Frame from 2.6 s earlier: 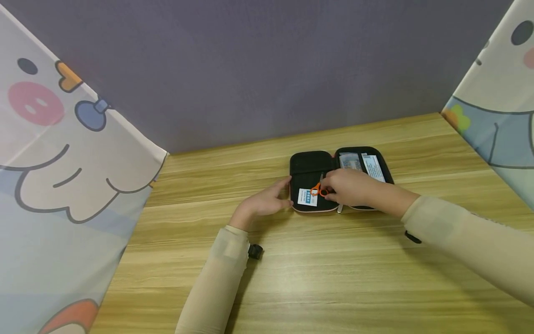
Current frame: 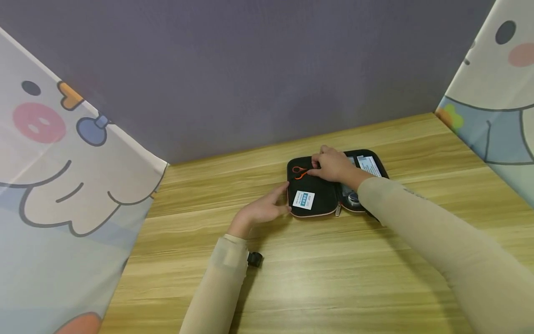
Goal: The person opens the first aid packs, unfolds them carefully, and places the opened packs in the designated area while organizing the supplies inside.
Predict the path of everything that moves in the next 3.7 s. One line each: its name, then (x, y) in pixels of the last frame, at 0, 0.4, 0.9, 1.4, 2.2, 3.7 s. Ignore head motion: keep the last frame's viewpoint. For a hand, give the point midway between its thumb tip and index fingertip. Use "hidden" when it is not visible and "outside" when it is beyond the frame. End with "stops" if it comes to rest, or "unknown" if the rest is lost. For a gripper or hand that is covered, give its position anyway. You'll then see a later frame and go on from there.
white and blue wipe packet: (304, 199) (304, 199) (304, 199) (303, 199) (312, 182) (315, 184)
right hand: (314, 173) (315, 174) (309, 179) (307, 196) (316, 176) (314, 176)

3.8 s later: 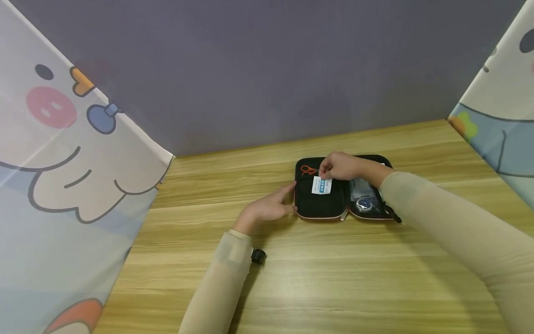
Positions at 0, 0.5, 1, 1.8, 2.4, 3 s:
white and blue wipe packet: (321, 186) (321, 197) (321, 202) (321, 202) (319, 203) (318, 208)
right hand: (323, 179) (322, 190) (322, 195) (326, 193) (323, 194) (323, 198)

